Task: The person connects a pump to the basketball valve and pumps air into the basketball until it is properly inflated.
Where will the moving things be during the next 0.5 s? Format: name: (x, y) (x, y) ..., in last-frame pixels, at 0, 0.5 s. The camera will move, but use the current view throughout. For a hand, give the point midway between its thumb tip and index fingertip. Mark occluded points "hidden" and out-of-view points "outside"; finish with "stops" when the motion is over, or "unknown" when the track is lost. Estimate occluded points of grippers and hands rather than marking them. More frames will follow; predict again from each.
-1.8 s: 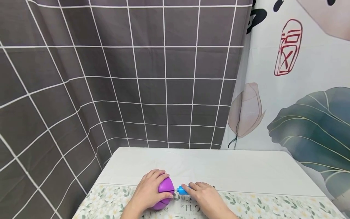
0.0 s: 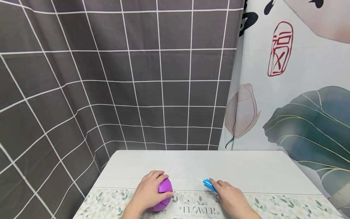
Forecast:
blue hand air pump: (212, 186) (220, 188)
right hand: (215, 189) (225, 192)

